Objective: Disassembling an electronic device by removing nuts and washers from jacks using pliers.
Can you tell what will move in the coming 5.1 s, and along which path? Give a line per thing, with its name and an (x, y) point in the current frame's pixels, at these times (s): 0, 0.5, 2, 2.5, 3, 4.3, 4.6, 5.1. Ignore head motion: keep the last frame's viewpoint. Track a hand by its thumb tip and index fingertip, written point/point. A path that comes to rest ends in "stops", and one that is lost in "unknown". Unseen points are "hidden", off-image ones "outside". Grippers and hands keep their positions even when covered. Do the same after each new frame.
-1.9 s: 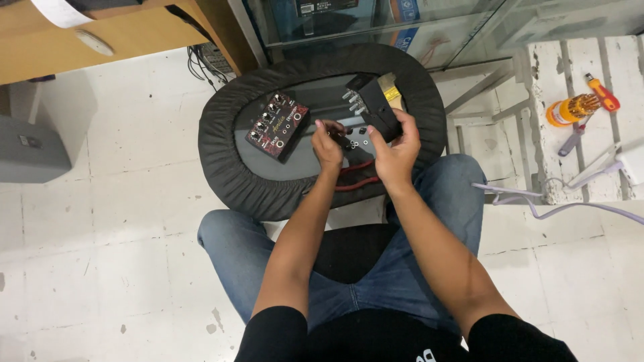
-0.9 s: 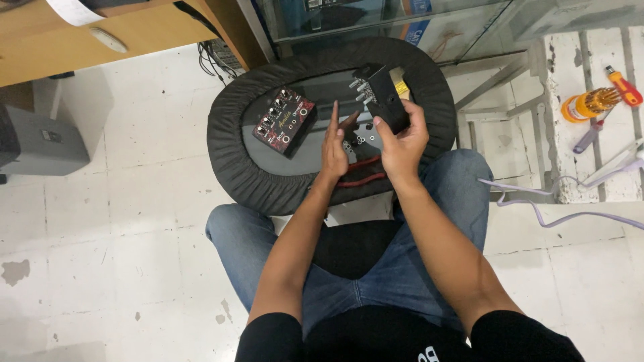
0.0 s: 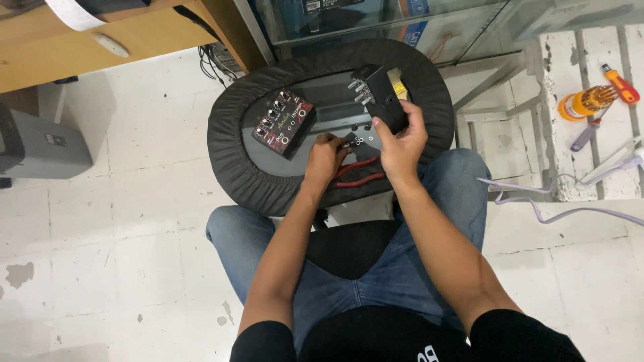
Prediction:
black open pedal enclosure with circuit board: (381, 99) (381, 98) (327, 134) (312, 151) (314, 154) stops
left hand: (349, 150)/(347, 142) (352, 139)/(355, 130) (330, 139)/(306, 129) (292, 146)/(303, 137) (292, 144)/(314, 140) (291, 143)/(311, 141) (289, 144)/(314, 144) (293, 145)/(316, 143)
right hand: (373, 118)/(396, 101) (374, 117)/(395, 100) (329, 152)/(341, 132) (327, 151)/(331, 138) (331, 149)/(336, 127) (321, 157)/(324, 142) (336, 150)/(335, 147) (332, 155)/(333, 146)

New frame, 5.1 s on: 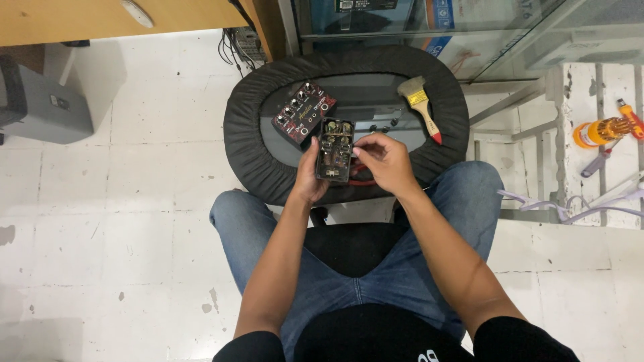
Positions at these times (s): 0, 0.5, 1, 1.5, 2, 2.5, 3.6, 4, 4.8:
black open pedal enclosure with circuit board: (335, 150) (325, 148) (327, 146) (307, 142) (294, 142) (290, 147) (298, 149) (307, 147) (303, 140)
red-handled pliers: (357, 176) (356, 177) (353, 178) (365, 152) (337, 161) (328, 165) (335, 165) (347, 155) (340, 155)
left hand: (317, 135)/(338, 137) (291, 129)/(333, 127) (300, 129)/(339, 134) (300, 132)/(304, 130) (290, 133)/(294, 129) (276, 137)/(283, 130) (286, 138)/(299, 134) (302, 125)/(313, 127) (295, 127)/(296, 124)
right hand: (353, 150)/(355, 142) (364, 192)/(361, 171) (366, 189)/(363, 178) (371, 170)/(375, 170) (343, 179)/(354, 178) (333, 183)/(345, 185) (344, 177)/(352, 181) (359, 165)/(367, 167) (346, 172)/(357, 173)

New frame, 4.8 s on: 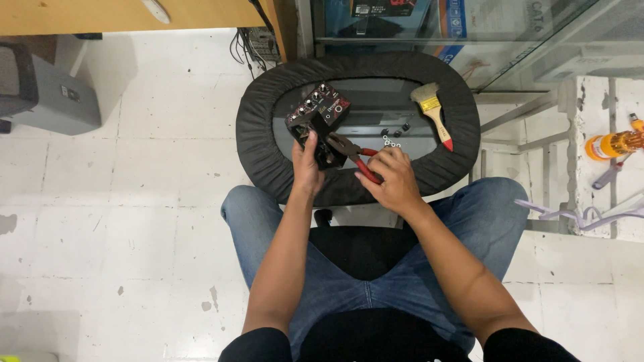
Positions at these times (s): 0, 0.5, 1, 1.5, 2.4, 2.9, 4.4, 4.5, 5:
black open pedal enclosure with circuit board: (318, 141) (321, 139) (319, 139) (325, 143) (326, 140) (352, 149) stops
red-handled pliers: (356, 157) (361, 155) (360, 156) (366, 154) (349, 188) stops
left hand: (311, 128)/(312, 124) (318, 132)/(308, 119) (326, 138)/(303, 118) (328, 142)/(318, 123) (336, 142)/(317, 120) (364, 155)/(346, 123) (362, 155)/(351, 130) (361, 155)/(351, 131) (358, 149)/(348, 128)
right hand: (359, 174)/(370, 175) (363, 174)/(375, 175) (361, 176)/(374, 178) (372, 167)/(384, 171) (362, 160)/(362, 155) (374, 149)/(373, 144) (375, 150)/(373, 141) (372, 151)/(373, 143) (373, 150)/(379, 136)

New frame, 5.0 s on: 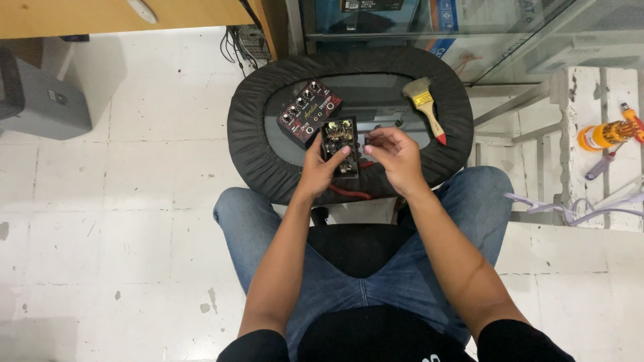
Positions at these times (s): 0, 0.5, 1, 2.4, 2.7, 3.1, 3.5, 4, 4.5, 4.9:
black open pedal enclosure with circuit board: (341, 148) (335, 143) (341, 130) (331, 132) (329, 129) (318, 123) (326, 123) (330, 128) stops
red-handled pliers: (344, 187) (344, 187) (344, 187) (336, 182) (335, 181) (351, 171) (355, 173) (352, 177) (353, 177) (348, 173)
small black jack nut: (366, 145) (402, 143) stops
left hand: (350, 147)/(340, 126) (329, 139)/(323, 129) (321, 125)/(315, 109) (321, 130)/(318, 119) (326, 131)/(318, 117) (315, 126)/(302, 111) (324, 129)/(311, 110) (333, 145)/(320, 111) (336, 148)/(324, 114) (332, 139)/(320, 117)
right hand: (365, 148)/(372, 133) (404, 144)/(408, 131) (357, 167)/(362, 156) (349, 199)/(346, 176) (346, 194)/(345, 179) (362, 180)/(371, 180) (375, 185)/(367, 189) (375, 184)/(370, 193) (367, 190)/(372, 199) (363, 184)/(369, 193)

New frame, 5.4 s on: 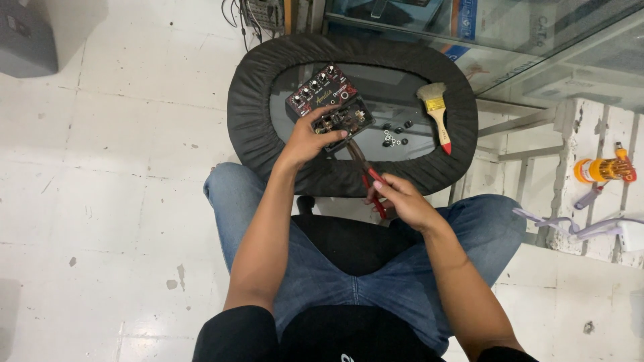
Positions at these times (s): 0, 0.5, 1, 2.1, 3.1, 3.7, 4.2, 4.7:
black open pedal enclosure with circuit board: (341, 123) (342, 122) (341, 120) (345, 116) (367, 130) (360, 123) (349, 117) (356, 122)
red-handled pliers: (367, 173) (369, 168) (370, 163) (354, 179) stops
small black jack nut: hidden hidden hidden hidden (378, 148) (375, 144) (412, 137) (414, 135)
left hand: (350, 134)/(339, 106) (350, 135)/(338, 103) (353, 131)/(336, 104) (353, 127)/(332, 100) (374, 139)/(354, 113) (368, 135)/(348, 108) (354, 126)/(334, 104) (341, 117)/(346, 108)
right hand: (374, 180)/(371, 191) (368, 189)/(380, 196) (369, 186)/(380, 187) (359, 157)/(359, 153) (378, 151)/(386, 144) (374, 146)/(383, 138) (410, 139)/(416, 131) (406, 130)/(410, 129)

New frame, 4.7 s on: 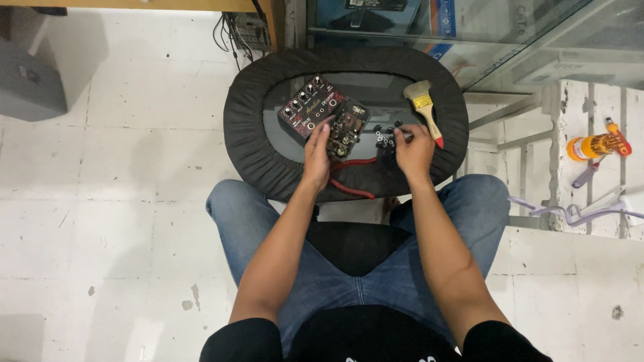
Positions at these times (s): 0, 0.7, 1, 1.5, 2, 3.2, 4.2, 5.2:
black open pedal enclosure with circuit board: (344, 127) (362, 133) (363, 133) (365, 134) (365, 133) (373, 137) (371, 130) (369, 132)
left hand: (329, 123)/(334, 115) (349, 135)/(340, 120) (352, 137)/(342, 119) (357, 140)/(348, 123) (348, 138)/(341, 123) (361, 146)/(362, 131) (346, 140)/(342, 120) (344, 136)/(342, 121)
right hand: (396, 130)/(400, 128) (365, 147)/(380, 135) (369, 145)/(380, 134) (371, 146)/(379, 138) (368, 144)/(378, 139) (369, 147)/(374, 139) (373, 148)/(382, 130) (371, 141)/(383, 136)

